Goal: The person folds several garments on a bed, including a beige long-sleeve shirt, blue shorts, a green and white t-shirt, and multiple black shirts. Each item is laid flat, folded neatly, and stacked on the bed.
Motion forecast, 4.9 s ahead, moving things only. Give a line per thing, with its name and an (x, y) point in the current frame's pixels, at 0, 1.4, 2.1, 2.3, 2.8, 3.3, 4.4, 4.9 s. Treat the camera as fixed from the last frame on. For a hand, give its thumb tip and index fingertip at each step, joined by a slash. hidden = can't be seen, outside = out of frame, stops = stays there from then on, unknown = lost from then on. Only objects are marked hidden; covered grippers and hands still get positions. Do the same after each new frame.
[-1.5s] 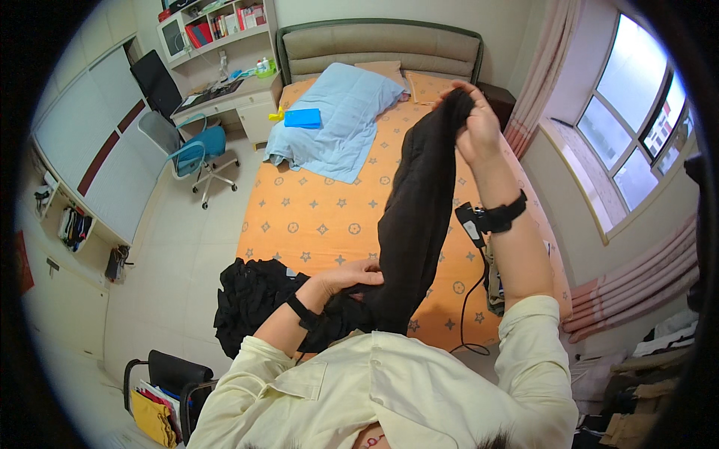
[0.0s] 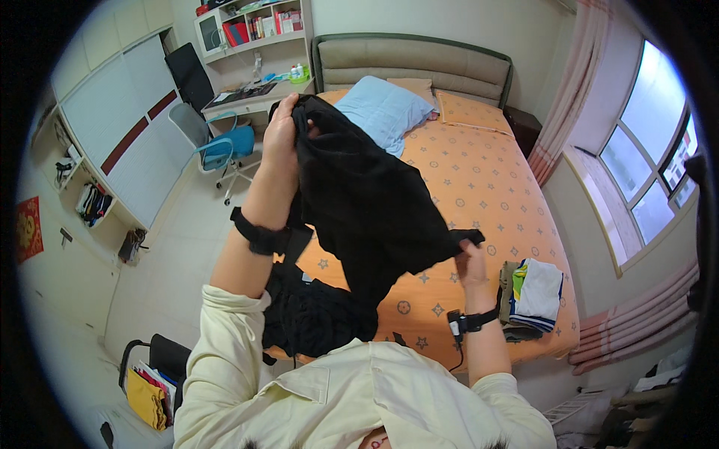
black long-sleeve shirt: (365, 202) (435, 224) (423, 93) (429, 168) (419, 273) (421, 277) (416, 293) (412, 288)
left hand: (295, 96)/(302, 109) (266, 160)/(278, 147) (270, 38)/(283, 27) (310, 177)/(326, 163) (386, 351)/(389, 337) (365, 285)/(364, 287) (346, 237)/(341, 241) (336, 285)/(330, 287)
right hand: (462, 239)/(464, 226) (602, 224)/(604, 219) (552, 125)/(550, 120) (525, 208)/(521, 202) (480, 335)/(478, 333) (464, 289)/(466, 279) (484, 265)/(492, 261) (476, 351)/(484, 352)

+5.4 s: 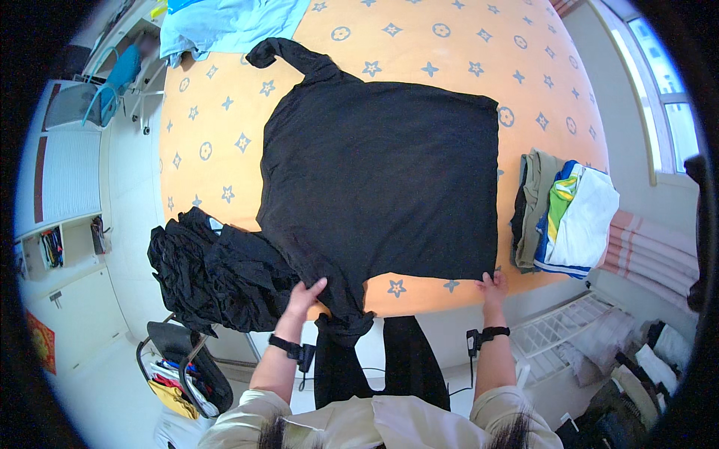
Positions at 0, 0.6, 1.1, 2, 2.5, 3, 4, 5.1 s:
black long-sleeve shirt: (380, 180) (384, 183) (389, 162) (382, 162) (375, 159) (385, 161) (385, 161) (384, 184)
left hand: (317, 277)/(314, 276) (319, 295)/(324, 290) (301, 175)/(311, 178) (336, 231)/(333, 229) (389, 250)/(391, 244) (308, 206)/(305, 207) (349, 199)/(348, 197) (307, 187)/(302, 172)
right hand: (485, 273)/(492, 273) (496, 267)/(501, 266) (492, 200)/(501, 193) (383, 266)/(387, 246) (453, 248)/(455, 234) (501, 204)/(500, 199) (465, 179)/(464, 175) (493, 182)/(485, 173)

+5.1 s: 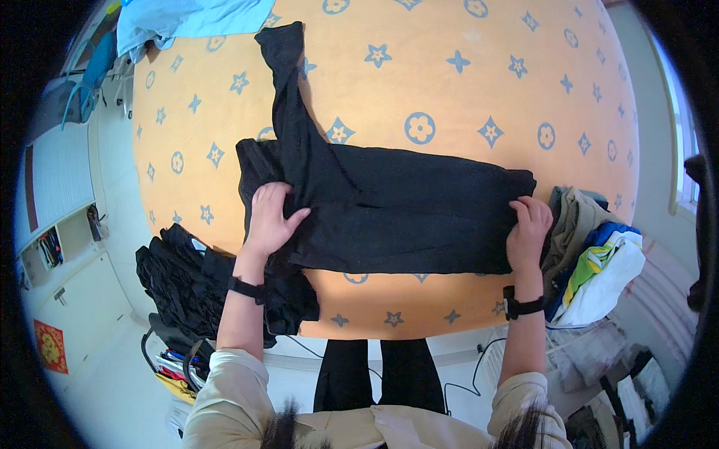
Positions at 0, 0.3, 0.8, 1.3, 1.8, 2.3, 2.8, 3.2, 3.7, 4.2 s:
black long-sleeve shirt: (388, 209) (379, 210) (359, 226) (370, 218) (398, 215) (400, 212) (399, 218) (385, 221) (401, 231) (362, 260)
left hand: (295, 209)/(288, 192) (299, 204)/(291, 197) (299, 248)/(318, 232) (309, 196)/(312, 195) (321, 146)/(311, 147) (329, 172)/(325, 183) (327, 191)/(301, 188) (345, 206)/(325, 186) (351, 220)/(339, 220) (323, 188)/(324, 189)
right hand: (518, 220)/(511, 208) (446, 214)/(444, 202) (338, 141)/(312, 133) (503, 217)/(502, 199) (524, 190)/(528, 187) (509, 200)/(530, 197) (506, 202)/(529, 199) (515, 218)/(526, 206) (563, 224)/(583, 214) (476, 276)/(498, 232)

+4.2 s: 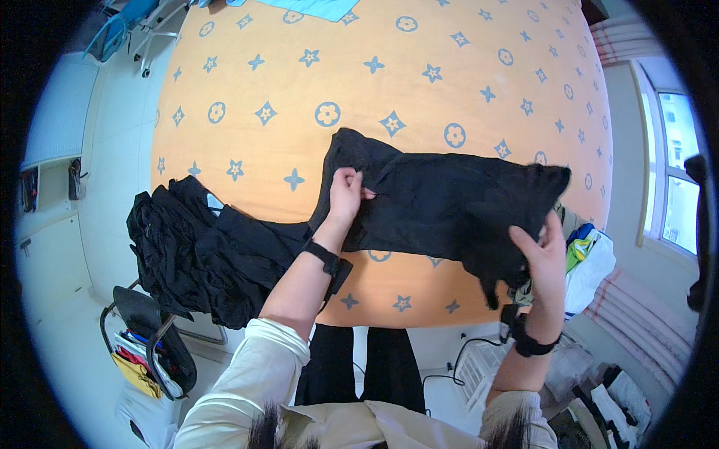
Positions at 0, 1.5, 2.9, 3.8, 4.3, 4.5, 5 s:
black long-sleeve shirt: (438, 204) (578, 304) (579, 309) (580, 371) stops
black t-shirt with gray logo: hidden (293, 287) (258, 313) (235, 390) outside outside outside
left hand: (360, 170)/(359, 172) (402, 203)/(411, 205) (303, 323)/(297, 317) (250, 358)/(259, 341) outside outside/(286, 441) outside
right hand: (513, 227)/(524, 201) (537, 295)/(545, 270) (562, 267)/(576, 245) (341, 334)/(332, 318) (416, 359)/(344, 326) (422, 424)/(360, 383) (392, 421)/(362, 406)

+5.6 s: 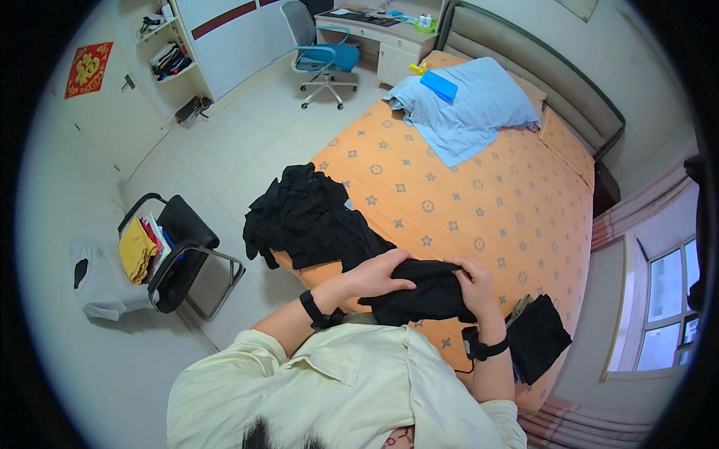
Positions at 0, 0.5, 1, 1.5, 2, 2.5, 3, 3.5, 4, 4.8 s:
black t-shirt with gray logo: (425, 290) (449, 257) (462, 252) (448, 232) (422, 205) (391, 220) (390, 225) (406, 236) (448, 253) (460, 255)
left hand: (409, 283)/(412, 258) (378, 261)/(388, 243) (361, 253)/(382, 231) (363, 190)/(372, 187) (376, 137)/(375, 138) (404, 152)/(412, 150) (415, 149)/(426, 142) (358, 140)/(365, 136) (356, 193)/(369, 175) (385, 132)/(386, 128)
right hand: (455, 273)/(449, 261) (520, 236)/(518, 230) (572, 217)/(571, 214) (580, 215)/(576, 215) (569, 226)/(563, 222) (487, 271)/(481, 273) (425, 264)/(406, 269) (495, 266)/(498, 250) (583, 279)/(588, 265) (596, 340)/(594, 334)

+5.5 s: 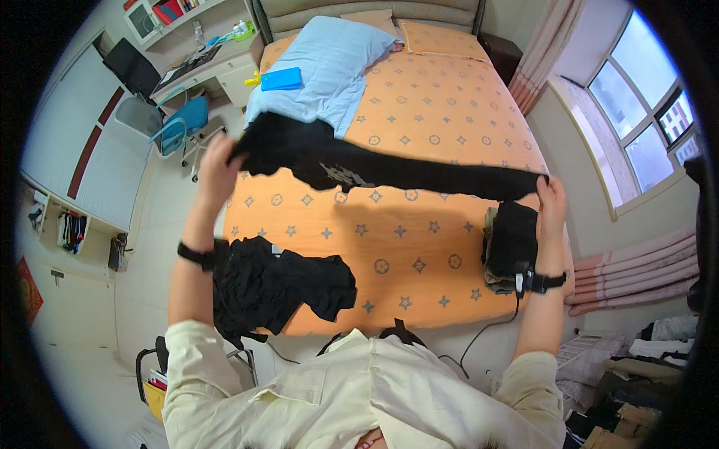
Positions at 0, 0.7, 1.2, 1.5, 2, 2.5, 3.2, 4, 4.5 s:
black t-shirt with gray logo: (376, 168) (404, 246) (406, 263) (406, 251) (404, 251) (405, 249) (410, 263) (404, 276) (406, 274)
left hand: (245, 159)/(241, 150) (346, 305)/(358, 301) (347, 317)/(352, 314) (347, 265)/(344, 264) (341, 276)/(338, 267) (350, 227)/(346, 226) (343, 257)/(354, 250) (340, 248)/(336, 243) (393, 289)/(397, 273)
right hand: (539, 180)/(537, 178) (483, 307)/(477, 304) (488, 310)/(485, 308) (480, 285)/(477, 282) (478, 269)/(482, 258) (461, 234)/(458, 225) (477, 255)/(473, 250) (477, 256)/(483, 258) (463, 248)/(474, 235)

